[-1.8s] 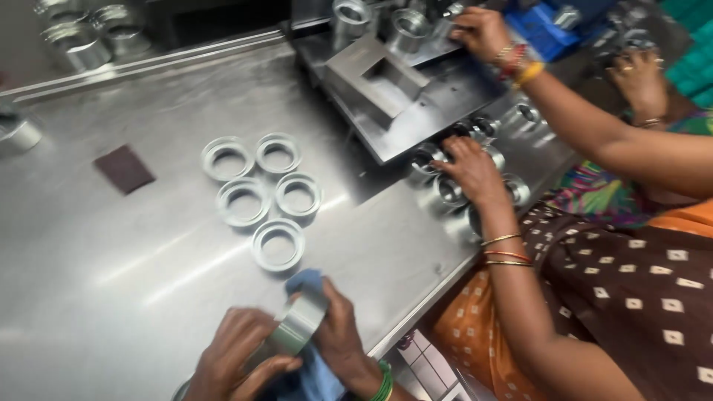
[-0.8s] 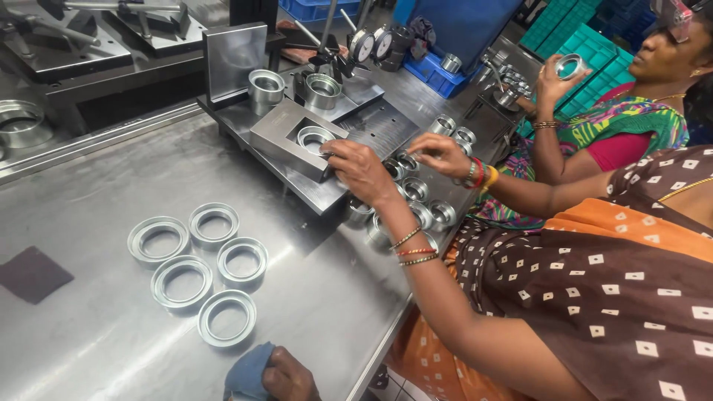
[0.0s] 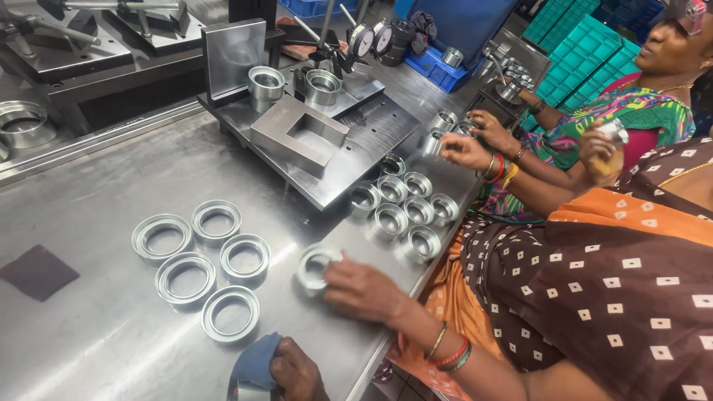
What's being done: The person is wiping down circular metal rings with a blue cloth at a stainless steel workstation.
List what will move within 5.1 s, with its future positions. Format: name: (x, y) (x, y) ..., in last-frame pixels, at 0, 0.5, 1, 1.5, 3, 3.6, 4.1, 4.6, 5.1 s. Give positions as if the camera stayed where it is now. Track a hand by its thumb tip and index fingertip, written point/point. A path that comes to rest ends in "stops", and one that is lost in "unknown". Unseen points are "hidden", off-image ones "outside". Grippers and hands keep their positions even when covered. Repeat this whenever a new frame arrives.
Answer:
blue cloth: (255, 363) (294, 387) outside outside hidden outside outside outside outside
metal ring: (254, 392) (281, 386) (257, 383) outside outside stops
left hand: (271, 349)/(282, 358) outside (254, 399)/outside (162, 397)/outside outside outside outside outside outside
right hand: (331, 300)/(337, 292) (297, 372)/(284, 350) (267, 392)/(269, 363) (284, 369)/(284, 361) unknown

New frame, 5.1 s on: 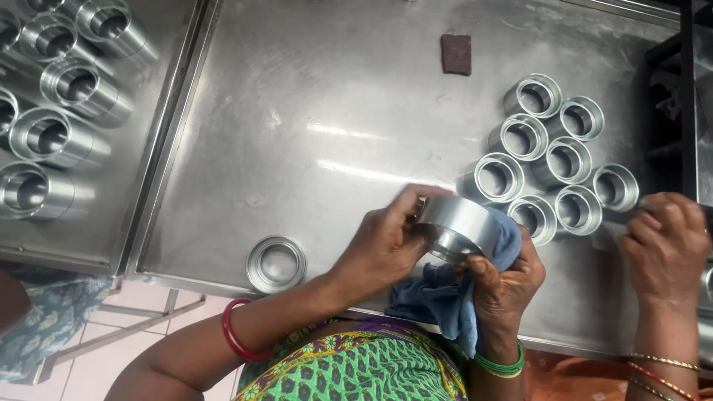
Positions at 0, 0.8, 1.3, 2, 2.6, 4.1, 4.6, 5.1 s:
blue cloth: (451, 292) (441, 279) (431, 307) (409, 311) (441, 277) (409, 264) (399, 288) (385, 280)
metal ring: (276, 265) (276, 265) (276, 265) (276, 265) (276, 265) (405, 200) (427, 193) (389, 204)
metal ring: (457, 228) (441, 211) (426, 249) (457, 225) (344, 185) (264, 85) stops
left hand: (435, 239)/(442, 189) (433, 241)/(436, 185) (415, 200)/(452, 214) (453, 199)/(464, 194) (339, 152)/(348, 148) (372, 162)/(393, 162) (401, 192)/(418, 184) (396, 188)/(397, 176)
right hand: (471, 258)/(481, 226) (438, 245)/(461, 231) (395, 299)/(424, 279) (446, 255)/(447, 232) (474, 235)/(473, 227) (443, 170)/(425, 183) (429, 234)/(441, 223) (379, 233)/(397, 227)

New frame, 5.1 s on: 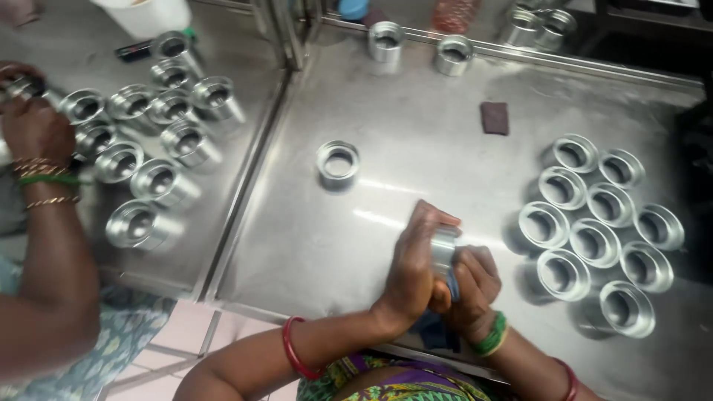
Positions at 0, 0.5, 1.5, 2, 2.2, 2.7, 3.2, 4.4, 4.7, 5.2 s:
blue cloth: (439, 323) (476, 301) (470, 319) outside outside (550, 330) (474, 347) (429, 351) (530, 329) (461, 286)
metal ring: (442, 252) (410, 249) (325, 187) (279, 165) stops
metal ring: (543, 225) (543, 225) (543, 225) (585, 234) (549, 233) (466, 251) (486, 298) (458, 268) (403, 253) (431, 271)
left hand: (453, 235)/(452, 226) (401, 229)/(415, 217) (356, 199)/(345, 168) (523, 240)/(545, 229) (516, 257)/(516, 248) (445, 219)/(445, 253) (484, 255)/(494, 269) (474, 292)/(469, 246) (407, 234)/(417, 220) (423, 255)/(435, 238)
right hand: (435, 277)/(449, 274) (521, 245)/(502, 254) (505, 286)/(510, 288) outside outside (552, 319)/(566, 288) (493, 251)/(467, 271) (467, 284)/(478, 269) (614, 280)/(579, 285) (438, 261)/(457, 255)

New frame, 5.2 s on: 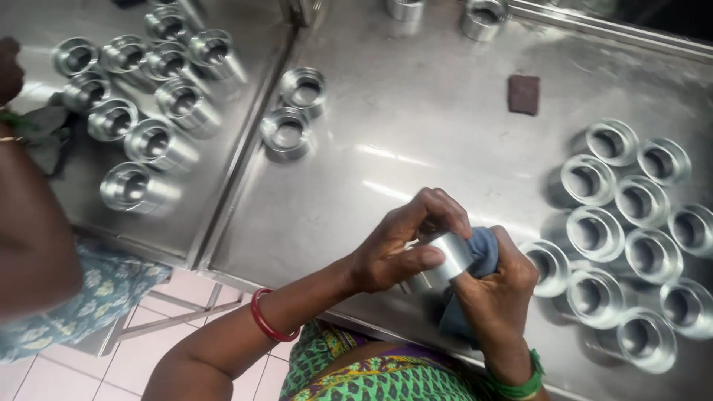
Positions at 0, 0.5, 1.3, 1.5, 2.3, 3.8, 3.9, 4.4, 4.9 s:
blue cloth: (470, 278) (541, 311) outside outside (475, 320) (530, 324) (534, 298) (501, 279) (602, 370)
metal ring: (439, 261) (335, 137) (334, 124) stops
metal ring: (543, 268) (543, 268) (553, 279) (525, 275) (474, 279) (508, 272) (506, 287) (431, 227) (335, 173)
left hand: (433, 252)/(447, 231) (393, 176)/(395, 148) (550, 316)/(560, 296) (533, 313)/(529, 292) (459, 222)/(470, 254) (502, 248)/(515, 229) (522, 284)/(531, 262) (461, 237)/(448, 208) (354, 176)/(372, 160)
right hand: (447, 251)/(468, 245) (621, 296)/(589, 278) outside outside (510, 246)/(484, 257) (567, 278)/(567, 275) (521, 285)/(543, 261) (501, 256)/(511, 264) outside

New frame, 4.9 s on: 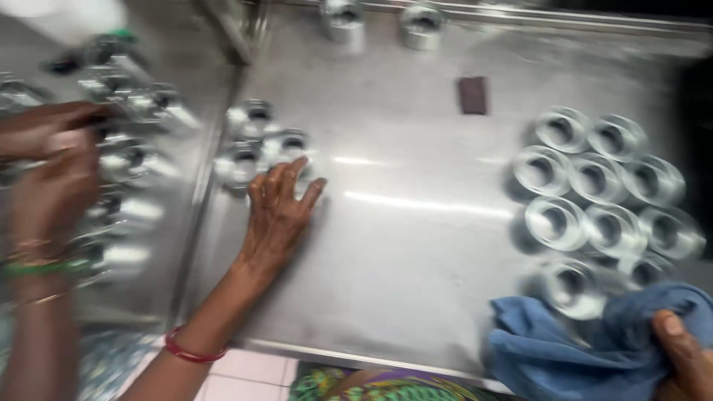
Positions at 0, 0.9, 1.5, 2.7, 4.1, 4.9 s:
blue cloth: (585, 345) (549, 331) (463, 300) (515, 297) outside (436, 339)
metal ring: (555, 223) (438, 256) (450, 332) (453, 300) (230, 207) (230, 207)
metal ring: (574, 287) (574, 287) (574, 287) (574, 287) (502, 258) (448, 298)
left hand: (302, 200)/(318, 181) (424, 218)/(432, 240) (426, 268)/(443, 275) (488, 301)/(491, 279) (524, 280)/(489, 269) (451, 255)/(457, 254)
right hand: (704, 326)/(690, 322) (541, 304)/(541, 285) (485, 261)/(448, 272) (480, 298)/(519, 287) outside (479, 264)/(456, 261)

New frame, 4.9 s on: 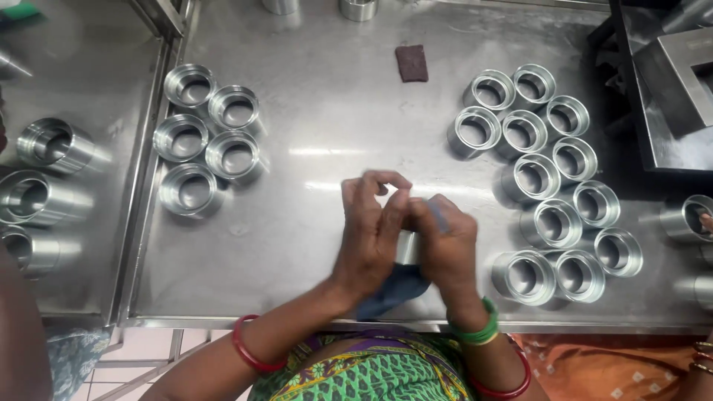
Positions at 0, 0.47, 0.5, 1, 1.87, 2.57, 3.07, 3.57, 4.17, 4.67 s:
blue cloth: (399, 284) (409, 255) (413, 241) (403, 287) (589, 329) (511, 277) (439, 288) (382, 260) (391, 264) (422, 252)
metal ring: (407, 243) (384, 230) (380, 232) (410, 227) (215, 215) stops
metal ring: (477, 128) (477, 128) (477, 128) (477, 128) (477, 128) (434, 199) (423, 243) (367, 246) (385, 232) (424, 211)
left hand: (402, 194)/(410, 196) (340, 193)/(371, 200) (348, 196)/(378, 205) (422, 236)/(415, 198) (310, 198)/(331, 188) (439, 170)/(437, 193) (417, 197)/(418, 220) (353, 195)/(388, 213) (396, 227)/(400, 198) (436, 210)/(432, 181)
right hand: (432, 208)/(412, 210) (424, 233)/(401, 225) (409, 244)/(402, 228) (433, 222)/(422, 236) (693, 120)/(687, 128) (669, 251)/(667, 258) (434, 199)/(404, 212) (351, 282)/(378, 247) (372, 257)/(382, 238) (421, 231)/(422, 225)

